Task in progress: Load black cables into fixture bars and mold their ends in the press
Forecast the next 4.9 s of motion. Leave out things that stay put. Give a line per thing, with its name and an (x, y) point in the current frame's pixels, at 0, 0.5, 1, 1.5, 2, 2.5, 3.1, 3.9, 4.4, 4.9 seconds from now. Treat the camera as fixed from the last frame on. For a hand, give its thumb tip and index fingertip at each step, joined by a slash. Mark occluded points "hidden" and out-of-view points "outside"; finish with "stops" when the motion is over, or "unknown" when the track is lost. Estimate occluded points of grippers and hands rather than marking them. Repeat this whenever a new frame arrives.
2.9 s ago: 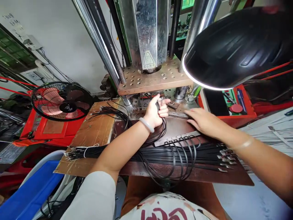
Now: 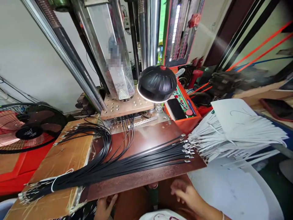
slotted metal fixture bar: (144, 122) (140, 124) (150, 126) (150, 126) (148, 126) (151, 127) (151, 127) (150, 127) (143, 140) (146, 142)
small bunch of black cables: hidden hidden hidden hidden hidden (156, 143) (157, 135) (141, 141) (128, 133) (136, 135)
large tied bundle of black cables: (121, 167) (121, 167) (122, 165) (127, 165) (124, 163) (130, 163) stops
right hand: (173, 188)/(174, 193) (147, 122)/(147, 121) (176, 143)/(179, 146) (179, 143)/(180, 144) (160, 126)/(158, 125) (182, 121)/(184, 118) (180, 123)/(179, 122) (163, 132)/(154, 127) (150, 138)/(147, 137) (148, 133)/(150, 136)

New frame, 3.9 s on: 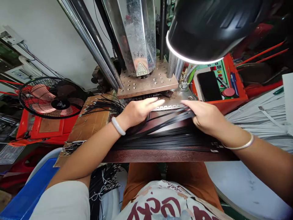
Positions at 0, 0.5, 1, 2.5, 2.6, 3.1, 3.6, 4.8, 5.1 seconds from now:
slotted metal fixture bar: (169, 107) (160, 121) (163, 123) (170, 124) (170, 124) (171, 124) (163, 123) (168, 124) (168, 124)
small bunch of black cables: (158, 121) (144, 112) (152, 114) (170, 137) (171, 137) (170, 137) (173, 140) stops
left hand: (157, 111)/(165, 108) (160, 100)/(161, 103) (163, 108)/(166, 107) (162, 123)/(167, 124) (163, 123)/(167, 123) (162, 123)/(167, 124) (143, 122)/(144, 119) (156, 122)/(158, 123) (158, 123)/(161, 124)
right hand: (186, 114)/(175, 107) (168, 119)/(164, 117) (166, 113)/(168, 117) (176, 119)/(172, 119) (177, 118)/(173, 117) (176, 119)/(175, 119) (174, 124)/(173, 128) (179, 122)/(178, 125) (179, 122)/(177, 123)

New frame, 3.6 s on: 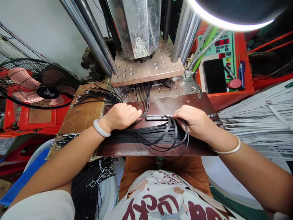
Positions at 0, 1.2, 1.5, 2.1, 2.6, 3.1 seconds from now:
slotted metal fixture bar: (162, 117) (167, 118) (167, 117) (176, 115) (173, 115) (173, 115)
small bunch of black cables: (171, 134) (173, 135) (173, 133) (177, 132) stops
left hand: (140, 115)/(141, 111) (155, 115)/(157, 116) (157, 116)/(160, 118) (160, 120)/(158, 124) (116, 99)/(114, 91) (100, 99)/(99, 93)
right hand: (175, 118)/(172, 122) (180, 115)/(178, 119) (180, 116)/(177, 116) (191, 111)/(188, 108) (195, 126)/(199, 128) (213, 124)/(214, 126)

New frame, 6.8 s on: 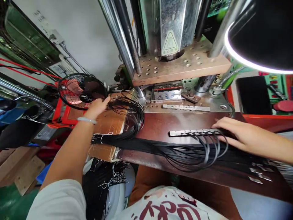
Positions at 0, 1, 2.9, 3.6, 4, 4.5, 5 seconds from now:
slotted metal fixture bar: (195, 133) (168, 89) (166, 90) (166, 90) (166, 90) hidden hidden
small bunch of black cables: (130, 110) (139, 116) hidden hidden hidden hidden hidden
small bunch of black cables: (209, 153) (163, 114) (162, 117) stops
left hand: (112, 97)/(112, 104) (157, 97)/(166, 91) unknown
right hand: (212, 124)/(210, 124) (180, 93)/(172, 88) (246, 215)/(240, 219) outside (238, 180)/(225, 176) (230, 177)/(225, 171) (209, 197)/(207, 196)

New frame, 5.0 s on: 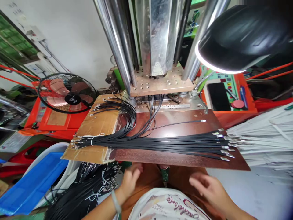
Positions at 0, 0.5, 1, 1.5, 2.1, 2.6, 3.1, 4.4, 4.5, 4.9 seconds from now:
slotted metal fixture bar: (174, 106) (174, 106) (174, 106) (174, 106) (175, 106) (200, 114) (200, 114) (172, 126) (172, 128) (172, 128)
small bunch of black cables: hidden hidden hidden hidden hidden (181, 132) (198, 128) (157, 115) stops
large tied bundle of black cables: (151, 144) (147, 142) (147, 142) (144, 143) (145, 141) (148, 141) (152, 142) stops
left hand: (139, 170)/(140, 166) (110, 129)/(108, 122) (108, 127)/(108, 120) (98, 127)/(97, 124) (163, 156)/(166, 136) (168, 137)/(164, 135) (198, 137)/(184, 135) (173, 104)/(172, 108) (172, 107)/(173, 110) (173, 110)/(174, 110)
right hand: (195, 180)/(193, 181) (204, 124)/(208, 127) (204, 138)/(205, 142) (197, 138)/(201, 142) (189, 108)/(189, 105) (223, 113)/(226, 108) (230, 114)/(231, 111) (180, 125)/(178, 121) (175, 124)/(175, 117) (176, 118)/(175, 121)

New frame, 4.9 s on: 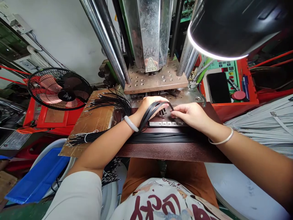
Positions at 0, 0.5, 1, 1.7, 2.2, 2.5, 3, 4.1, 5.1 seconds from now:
slotted metal fixture bar: (167, 123) (173, 123) (173, 125) (173, 126) (169, 124) (164, 124) (174, 124) (170, 124) (160, 126)
small bunch of black cables: (152, 111) (170, 134) (174, 137) (177, 139) (171, 137) (167, 135) (173, 138) (175, 138) (162, 147)
left hand: (168, 105)/(169, 104) (161, 117)/(171, 118) (167, 121)/(174, 122) (170, 124)/(174, 124) (156, 115)/(163, 115) (153, 112)/(159, 112) (161, 121)/(167, 122) (159, 119)/(162, 122) (142, 105)/(144, 100)
right hand: (171, 113)/(170, 116) (182, 122)/(181, 121) (178, 123)/(176, 124) (179, 124)/(176, 126) (181, 123)/(179, 125) (180, 123)/(181, 128) (185, 116)/(182, 117) (182, 123)/(180, 122) (162, 125)/(163, 129)

